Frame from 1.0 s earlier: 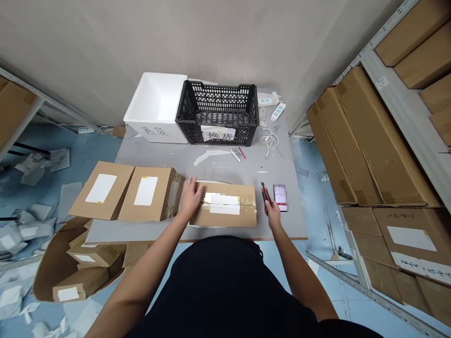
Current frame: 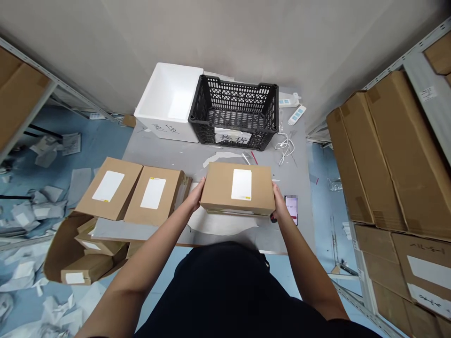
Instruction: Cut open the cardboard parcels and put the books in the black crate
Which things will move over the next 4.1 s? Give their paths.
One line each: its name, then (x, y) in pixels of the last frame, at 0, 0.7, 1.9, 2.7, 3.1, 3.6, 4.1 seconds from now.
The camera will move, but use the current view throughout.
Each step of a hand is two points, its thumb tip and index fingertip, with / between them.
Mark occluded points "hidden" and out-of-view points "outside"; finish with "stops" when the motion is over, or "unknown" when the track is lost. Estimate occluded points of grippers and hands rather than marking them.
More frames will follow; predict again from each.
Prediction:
taped cardboard parcel: (237, 189) (233, 194) (231, 205) stops
red and black utility knife: (273, 216) hidden (256, 202) (213, 203) (216, 203) stops
left hand: (204, 180)/(216, 183) (196, 189)/(203, 185) (206, 212)/(204, 205) (206, 212)/(204, 205) (205, 211)/(204, 205) (205, 212)/(201, 205) (207, 220)/(211, 215)
right hand: (270, 189)/(262, 188) (273, 196)/(268, 190) (259, 209)/(258, 198) (224, 208)/(216, 201) (227, 208)/(217, 201) (230, 208)/(222, 201) (226, 208)/(216, 201)

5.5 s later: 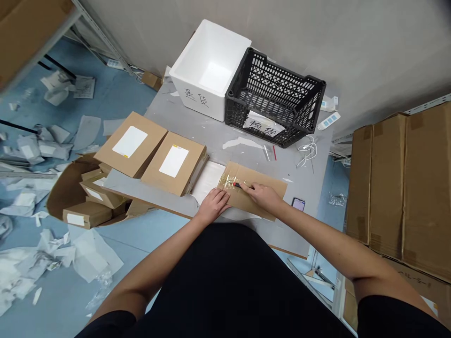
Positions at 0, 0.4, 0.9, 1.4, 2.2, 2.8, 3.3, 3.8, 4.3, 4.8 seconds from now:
red and black utility knife: (244, 187) (245, 188) (262, 193) (294, 208) (294, 216) (292, 220) (296, 225) (293, 218) (293, 224) (290, 230)
left hand: (229, 206)/(231, 197) (229, 206)/(231, 197) (229, 206)/(232, 197) (229, 207)/(232, 197) (246, 195)/(250, 181) (247, 192)/(251, 178) (248, 190)/(251, 176) (249, 190)/(254, 172) (250, 189)/(254, 174) unknown
right hand: (252, 194)/(241, 185) (254, 194)/(242, 185) (270, 201)/(258, 192) (306, 217)/(290, 204) (297, 218)/(295, 208) (298, 222)/(293, 211) (301, 227)/(296, 216) (299, 221)/(293, 210) (299, 225)/(293, 213) (295, 231)/(291, 219)

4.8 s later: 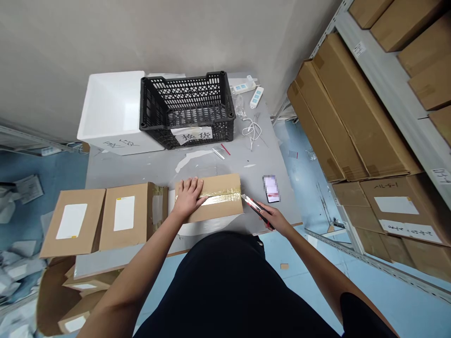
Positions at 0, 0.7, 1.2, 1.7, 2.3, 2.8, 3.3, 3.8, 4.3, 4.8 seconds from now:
red and black utility knife: (258, 211) (258, 221) (248, 204) (232, 165) (253, 189) (256, 192) (258, 206) (260, 207) (260, 208) (260, 211)
right hand: (260, 211)/(256, 201) (260, 221)/(256, 211) (251, 203)/(248, 200) (233, 162)/(232, 164) (254, 190)/(251, 189) (259, 192)/(256, 191) (260, 205)/(258, 196) (262, 205)/(258, 196) (262, 206)/(258, 197) (263, 210)/(259, 201)

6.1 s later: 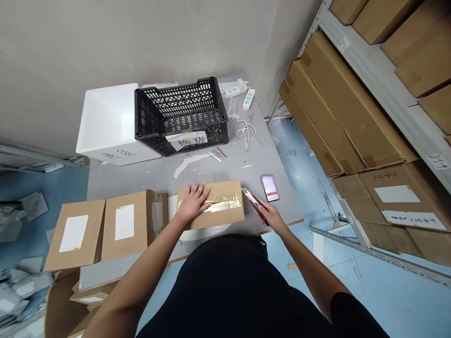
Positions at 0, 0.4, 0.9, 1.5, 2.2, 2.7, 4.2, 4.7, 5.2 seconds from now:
red and black utility knife: (256, 207) (256, 208) (255, 212) (256, 221) (255, 220) (254, 220) (254, 211) (256, 221) (259, 188)
right hand: (259, 206)/(256, 197) (258, 207)/(255, 198) (257, 212)/(255, 203) (257, 221)/(256, 211) (257, 222)/(257, 213) (254, 221)/(255, 211) (255, 211)/(255, 203) (257, 223)/(257, 214) (254, 193)/(256, 187)

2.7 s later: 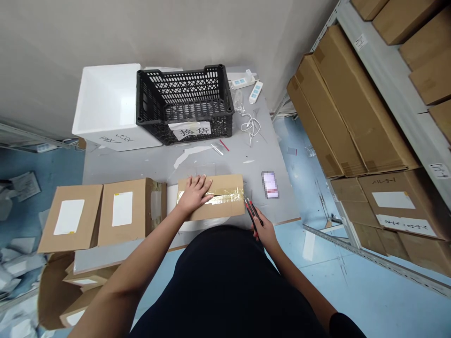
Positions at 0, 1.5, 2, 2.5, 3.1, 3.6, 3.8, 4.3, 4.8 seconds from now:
red and black utility knife: (253, 216) (253, 207) (255, 217) (259, 185) (251, 181) (253, 185) stops
left hand: (212, 196)/(212, 182) (211, 196)/(212, 182) (212, 196)/(211, 182) (212, 199)/(211, 181) (205, 216)/(207, 203) (209, 220)/(209, 204) (209, 219)/(210, 203) (210, 220)/(210, 203) (209, 223)/(208, 199)
right hand: (254, 217)/(255, 207) (256, 207)/(255, 199) (257, 218)/(257, 210) (255, 189)/(257, 183) (251, 181)/(254, 175) (219, 199)/(211, 185) (219, 196)/(211, 184) (219, 189)/(207, 181) (219, 184)/(208, 179)

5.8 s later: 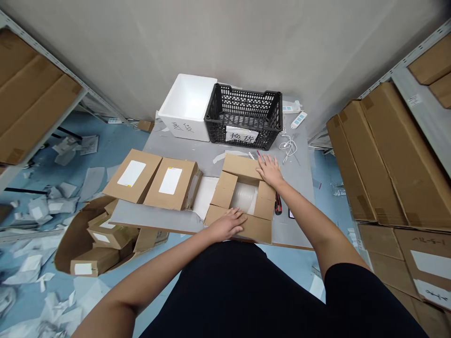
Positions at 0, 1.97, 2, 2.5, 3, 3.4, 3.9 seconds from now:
book wrapped in white foam: (245, 197) (245, 197) (245, 197) (245, 197) (235, 199) stops
left hand: (241, 228)/(247, 217) (213, 186)/(215, 177) (213, 186)/(215, 177) (211, 183)/(213, 182) (206, 186)/(209, 186) stops

